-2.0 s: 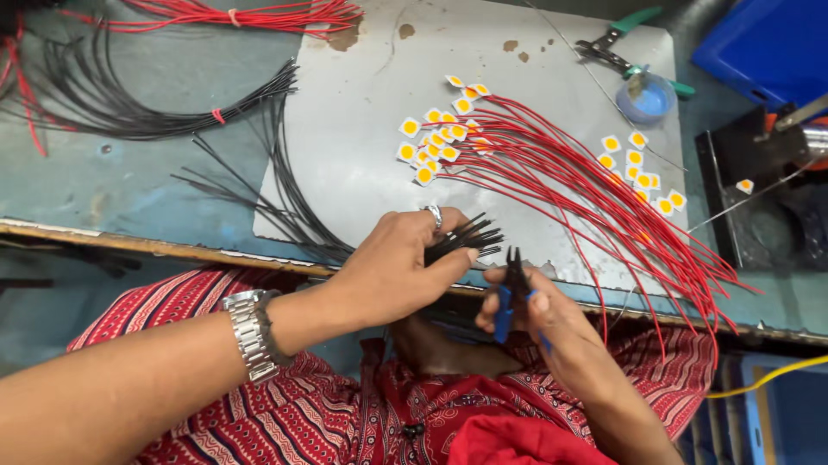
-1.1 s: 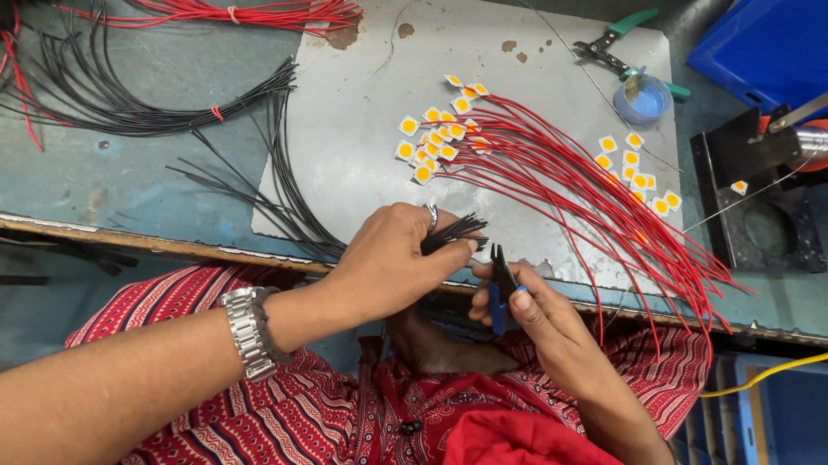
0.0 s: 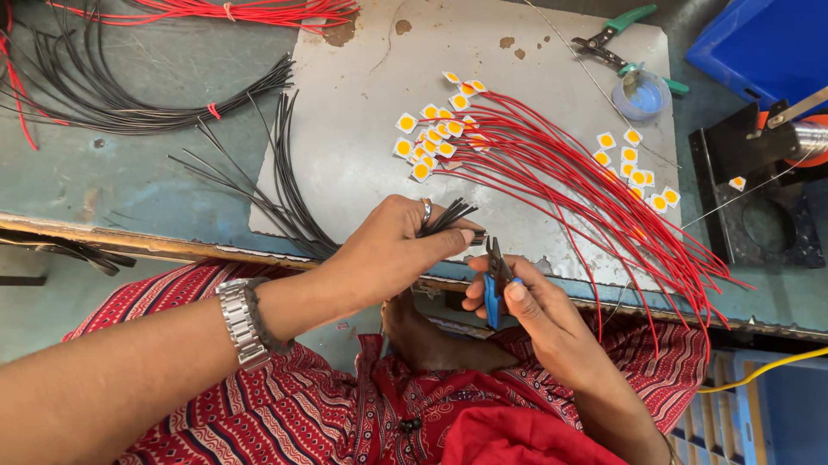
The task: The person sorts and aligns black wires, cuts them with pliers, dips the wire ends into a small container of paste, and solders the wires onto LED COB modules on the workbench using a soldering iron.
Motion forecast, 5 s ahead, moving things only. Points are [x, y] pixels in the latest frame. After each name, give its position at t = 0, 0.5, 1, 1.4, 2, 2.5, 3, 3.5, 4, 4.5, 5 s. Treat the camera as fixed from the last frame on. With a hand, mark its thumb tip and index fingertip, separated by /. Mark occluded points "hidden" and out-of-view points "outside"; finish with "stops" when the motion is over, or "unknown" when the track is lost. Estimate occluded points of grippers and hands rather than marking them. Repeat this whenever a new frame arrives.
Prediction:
loose bunch of black wires: [317, 242] [313, 241] [311, 241] [307, 239] [301, 235] [296, 236] [291, 235] [309, 247] stops
blue-handled cutting pliers: [495, 280] [495, 281] [493, 279] [493, 277] [508, 283] [504, 283] [500, 277] [502, 279] [500, 264] stops
left hand: [468, 239]/[471, 251] [467, 239]/[471, 255] [465, 241]/[472, 254] [461, 237]/[466, 252] [462, 225]/[467, 240] [462, 231]/[454, 244] [454, 225]/[455, 214] [454, 235]/[457, 214] [455, 243]/[462, 225] [452, 246]/[458, 231] [451, 248]/[461, 233]
right hand: [511, 283]/[475, 267] [506, 287]/[473, 268] [502, 285]/[470, 270] [502, 279]/[467, 271] [534, 282]/[487, 268] [527, 282]/[482, 270] [521, 276]/[478, 265] [514, 283]/[477, 267] [506, 271]/[479, 261] stops

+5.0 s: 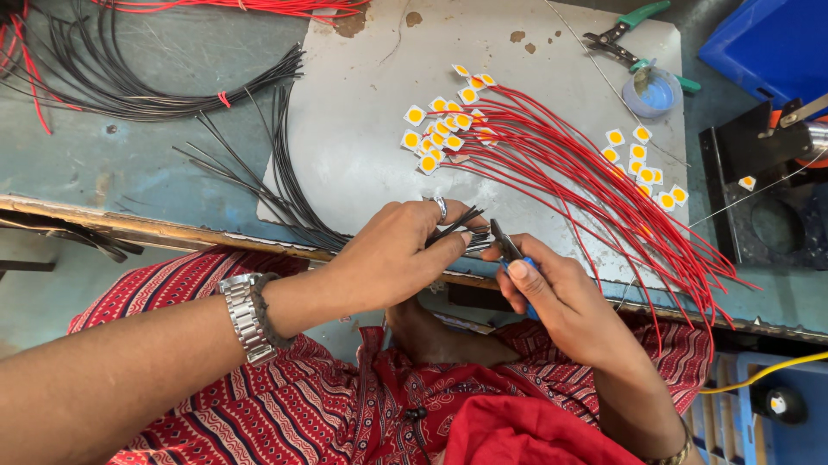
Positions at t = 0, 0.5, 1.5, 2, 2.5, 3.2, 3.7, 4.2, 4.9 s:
loose bunch of black wires: [323, 236] [342, 239] [340, 239] [318, 248] [283, 225] [306, 198] [360, 198] [358, 175] [351, 179]
blue-handled cutting pliers: [512, 261] [537, 264] [537, 272] [571, 260] hidden hidden hidden hidden hidden
left hand: [463, 241]/[473, 227] [487, 234]/[475, 256] [483, 236]/[461, 251] [464, 246]/[439, 261] [436, 210]/[413, 220] [441, 191]/[425, 196] [490, 205]/[463, 209] [486, 187]/[466, 196] [484, 190]/[459, 195]
right hand: [512, 263]/[488, 259] [545, 269]/[511, 258] [544, 277]/[512, 260] [601, 267]/[556, 241] [488, 85]/[509, 84] [479, 361]/[468, 369] unknown

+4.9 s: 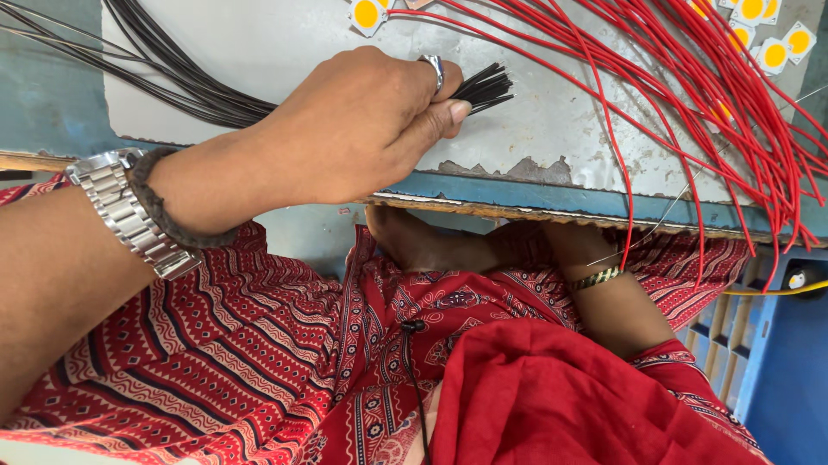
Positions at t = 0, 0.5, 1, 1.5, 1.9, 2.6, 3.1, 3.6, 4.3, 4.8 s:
loose bunch of black wires: [248, 112] [247, 114] [256, 129] [256, 141] [256, 147] [253, 150] [253, 153] [261, 151] stops
left hand: [460, 115]/[426, 119] [458, 115]/[426, 120] [463, 133]/[444, 124] [456, 150]/[436, 139] [459, 157]/[437, 145] [453, 160]/[429, 149] [455, 160]/[429, 151] [460, 166]/[440, 151] stops

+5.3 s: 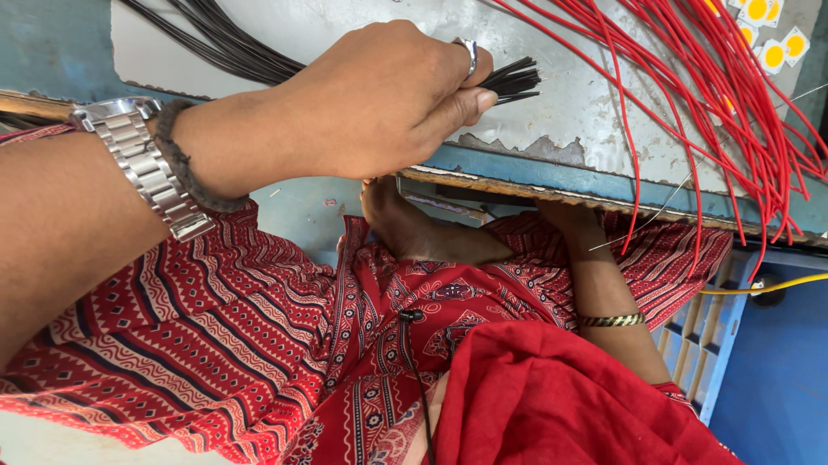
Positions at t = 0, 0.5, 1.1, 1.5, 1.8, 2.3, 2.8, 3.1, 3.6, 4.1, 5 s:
loose bunch of black wires: [277, 70] [281, 69] [284, 65] [282, 64] [269, 61] [247, 64] [242, 69] [247, 69] [248, 76] [244, 88] [504, 102]
left hand: [482, 103]/[456, 96] [488, 102]/[462, 95] [492, 98]/[467, 92] [493, 100]/[468, 91] [490, 100]/[457, 92] [479, 103]/[448, 99] [475, 110]/[444, 102] [479, 110]/[447, 104] [480, 115]/[454, 102] [477, 125]/[444, 113] [480, 127]/[460, 115]

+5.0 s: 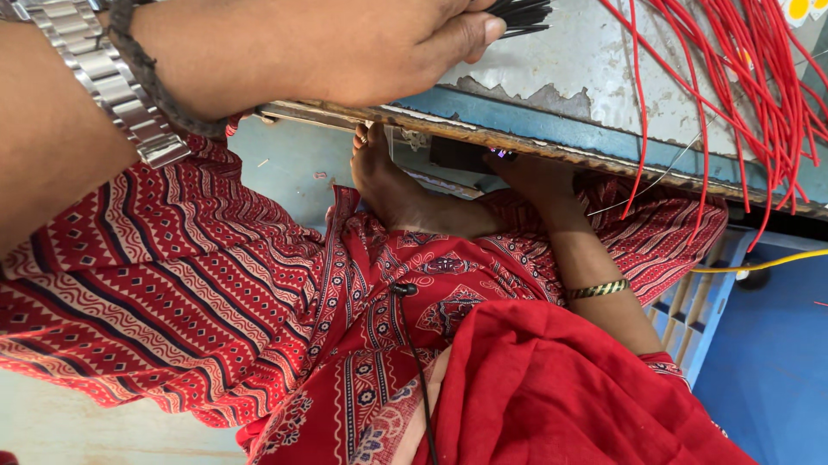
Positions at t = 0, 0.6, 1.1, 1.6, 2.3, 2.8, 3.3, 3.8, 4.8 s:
loose bunch of black wires: [520, 13] [528, 12] [528, 10] [527, 8] [518, 10] [519, 10] [527, 18] [537, 8] [531, 2]
left hand: [494, 38]/[470, 32] [410, 39]/outside unknown
right hand: [483, 158]/[509, 115] [545, 129]/[566, 97] [556, 115]/[577, 88] [549, 119]/[568, 96] [541, 121]/[556, 102] [535, 121]/[549, 105] [475, 136]/[484, 112] [463, 133]/[471, 108] [443, 162]/[452, 105]

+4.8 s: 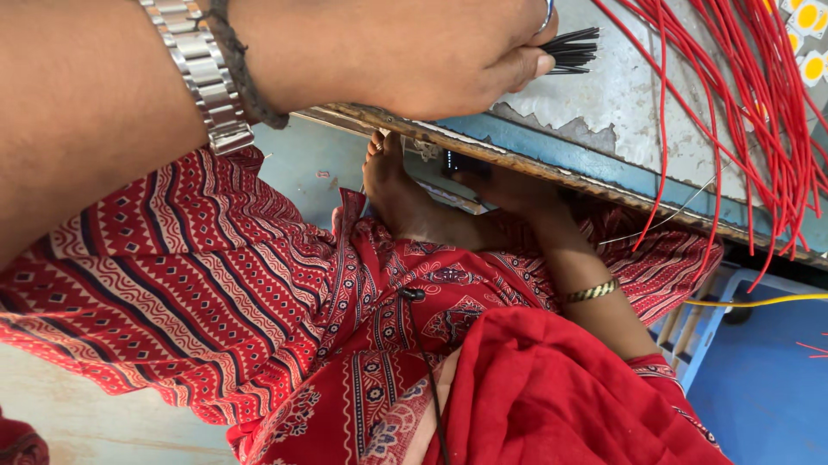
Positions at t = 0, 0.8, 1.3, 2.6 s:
loose bunch of black wires: [569, 49] outside [295, 3] outside
left hand: [543, 73]/[532, 50] [539, 13]/[485, 22] [488, 36]/[453, 53] [568, 12]/[527, 21]
right hand: [455, 179]/[469, 126] [547, 217]/[537, 188] [515, 10]/outside [510, 155]/[514, 126]

